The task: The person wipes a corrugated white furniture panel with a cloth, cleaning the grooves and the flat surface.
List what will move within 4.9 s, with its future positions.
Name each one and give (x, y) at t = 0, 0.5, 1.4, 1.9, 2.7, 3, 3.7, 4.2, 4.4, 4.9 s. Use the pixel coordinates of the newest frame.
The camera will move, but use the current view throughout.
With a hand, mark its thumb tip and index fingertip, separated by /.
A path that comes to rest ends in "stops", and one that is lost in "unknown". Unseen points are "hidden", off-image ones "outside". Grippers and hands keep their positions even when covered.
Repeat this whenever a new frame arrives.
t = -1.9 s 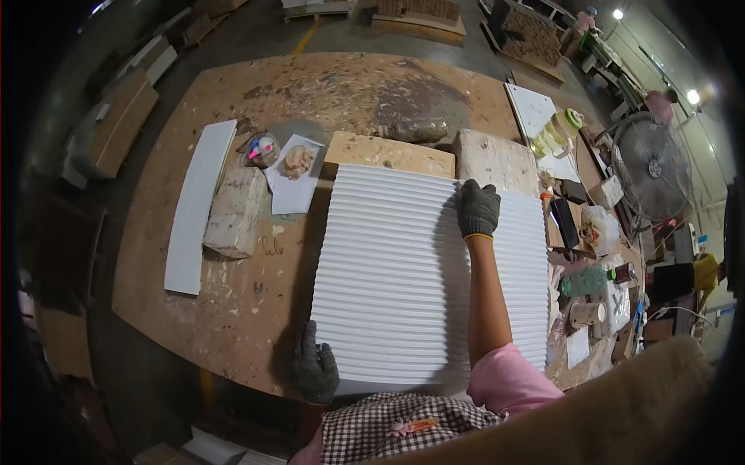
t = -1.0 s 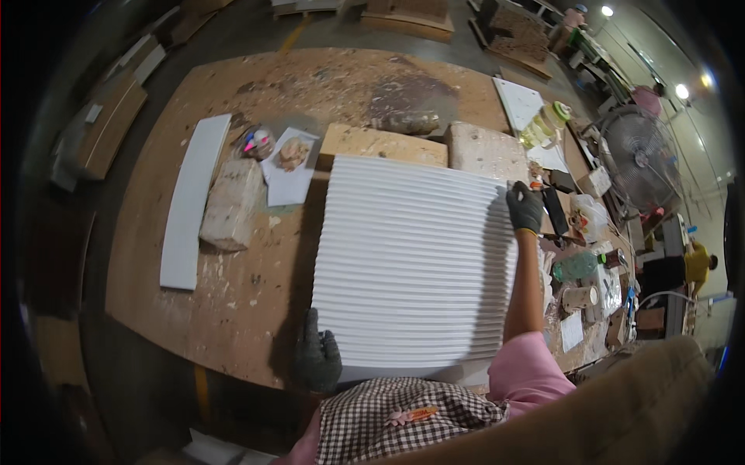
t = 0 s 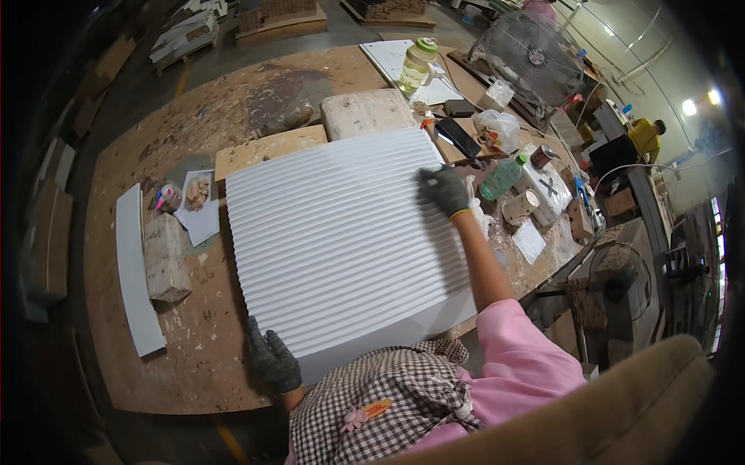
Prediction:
small folded sandpaper piece: (442, 157) (463, 170) hidden hidden hidden (474, 213) (469, 217) hidden hidden hidden
right hand: (419, 182)/(418, 174) (458, 175)/(465, 170) (440, 224)/(439, 208) (350, 233)/(356, 228) (418, 240)/(419, 226) (473, 221)/(479, 208) (469, 227)/(471, 220) (526, 246)/(530, 240) (523, 248)/(525, 239) (533, 248)/(539, 235)

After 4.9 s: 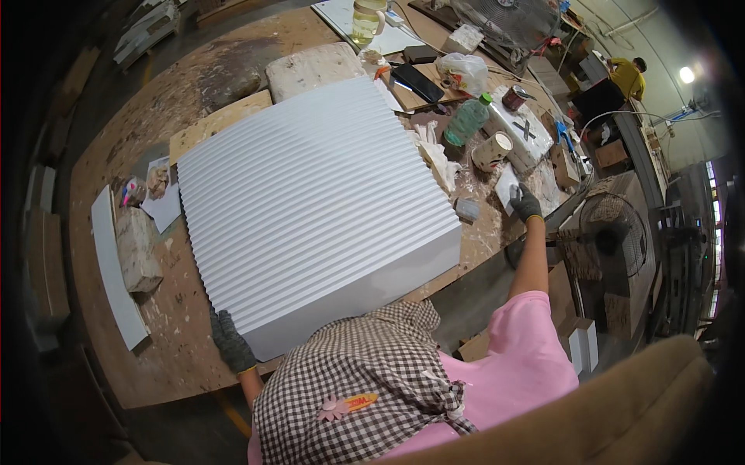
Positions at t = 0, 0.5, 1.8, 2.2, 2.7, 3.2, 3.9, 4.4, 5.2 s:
small folded sandpaper piece: hidden hidden hidden hidden hidden hidden hidden (514, 205) (455, 184)
right hand: (513, 196)/(518, 183) (491, 199)/(509, 186) (407, 190)/(405, 176) (385, 206)/(377, 194) (412, 169)/(413, 163) (407, 186)/(405, 178) (412, 198)/(410, 189) (520, 211)/(523, 204) (448, 198)/(450, 187)

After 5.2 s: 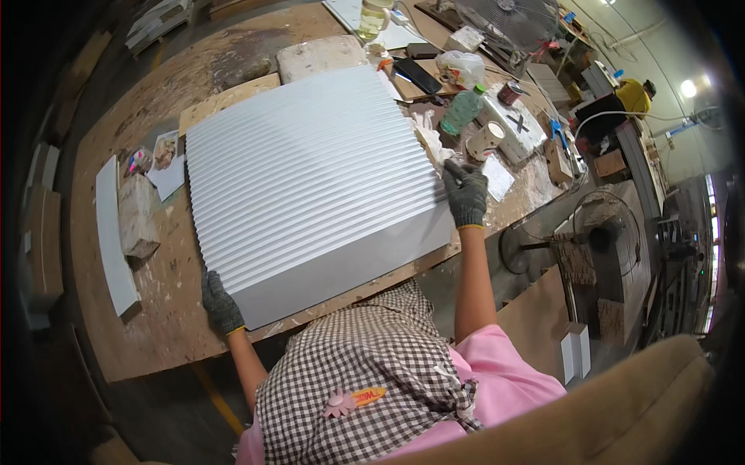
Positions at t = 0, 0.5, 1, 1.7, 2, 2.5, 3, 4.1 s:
small folded sandpaper piece: (449, 164) hidden hidden (197, 235) hidden hidden hidden (383, 144)
left hand: (212, 279)/(211, 268) (246, 288)/(225, 280) (254, 285)/(230, 281) (261, 279)/(236, 279) (262, 280)/(250, 284) (259, 282)/(248, 280) (254, 290)/(238, 301) (255, 293)/(235, 295)
right hand: (443, 177)/(445, 166) (385, 202)/(380, 188) (256, 230)/(259, 228) (215, 238)/(216, 236) (318, 189)/(319, 182) (265, 201)/(265, 198) (213, 228)/(213, 228) (395, 152)/(395, 140)

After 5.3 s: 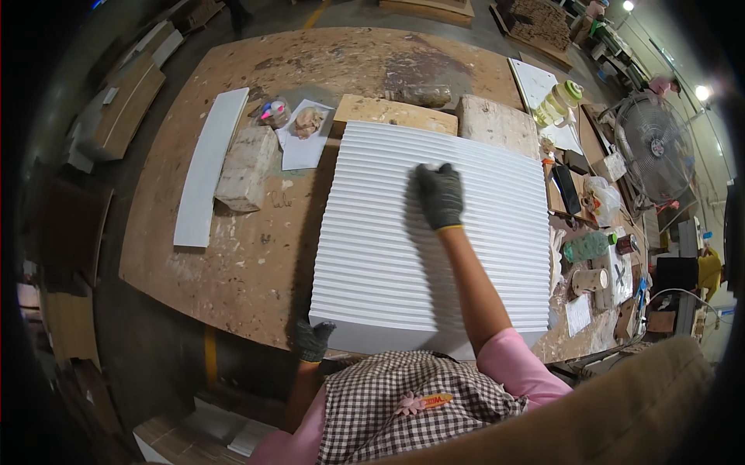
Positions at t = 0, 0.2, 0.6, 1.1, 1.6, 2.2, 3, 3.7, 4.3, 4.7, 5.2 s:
off-white wiping cloth: (555, 258) (555, 258) (552, 252) (548, 244) (413, 256) (536, 215) (463, 173) (436, 174) (440, 175) (536, 169) (434, 141)
left hand: (329, 322)/(300, 313) (321, 323)/(296, 310) (305, 308)/(279, 294) (315, 299)/(292, 270) (337, 267)/(321, 242) (347, 268)/(329, 241) (349, 276)/(332, 249) (340, 276)/(325, 250) stops
right hand: (411, 178)/(414, 176) (355, 170)/(356, 168) (553, 246)/(563, 241) (549, 266)/(558, 254) (417, 275)/(424, 257) (537, 219)/(545, 211) (456, 186)/(471, 169) (448, 192)/(448, 168) (462, 187)/(459, 172) (534, 157)/(541, 162) (437, 160)/(433, 143)

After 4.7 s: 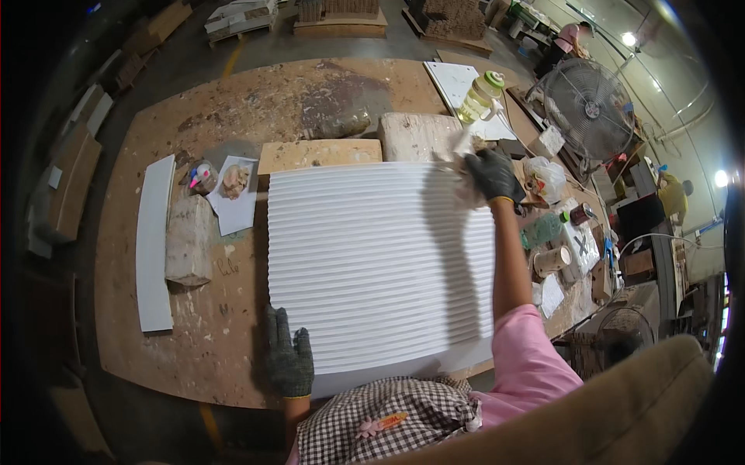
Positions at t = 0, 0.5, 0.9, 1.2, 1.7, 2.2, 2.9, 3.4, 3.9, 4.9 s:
off-white wiping cloth: (468, 170) (359, 169) (455, 176) (455, 163) (421, 176) (482, 181) (439, 162) (341, 173) (468, 162) (453, 156)
left hand: (300, 333)/(281, 312) (298, 334)/(279, 313) (301, 332)/(283, 310) (299, 335)/(281, 314) (299, 334)/(281, 313) (261, 267)/(243, 252) (287, 238)/(261, 214) (289, 237)/(262, 212) stops
right hand: (464, 158)/(472, 162) (366, 189)/(358, 173) (458, 153)/(459, 151) (447, 180)/(447, 166) (390, 173)/(394, 160) (472, 169)/(468, 164) (444, 177)/(446, 177) (331, 178)/(336, 175) (472, 168)/(473, 168) (448, 170)/(449, 170)

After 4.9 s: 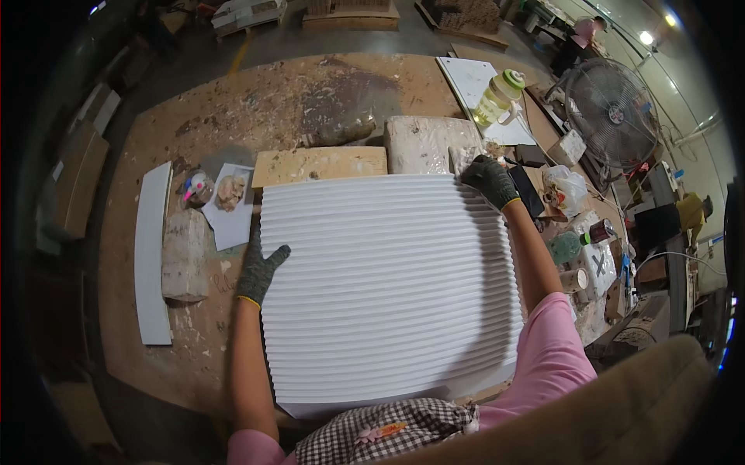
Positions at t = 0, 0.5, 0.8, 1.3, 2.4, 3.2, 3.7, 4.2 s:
off-white wiping cloth: (468, 166) (487, 168) (479, 177) (303, 190) (361, 226) (321, 237) (309, 244) (308, 217)
left hand: (290, 249)/(264, 220) (282, 251)/(259, 226) (291, 248)/(263, 220) (300, 240)/(270, 207) (294, 287)/(270, 261) (301, 294)/(269, 262) (305, 296)/(272, 261) (302, 292)/(275, 265)
right hand: (462, 181)/(463, 181) (477, 183)/(477, 180) (483, 180)/(487, 168) (290, 193)/(285, 178) (372, 232)/(372, 211) (332, 251)/(331, 238) (320, 255)/(320, 245) (317, 228)/(321, 216)

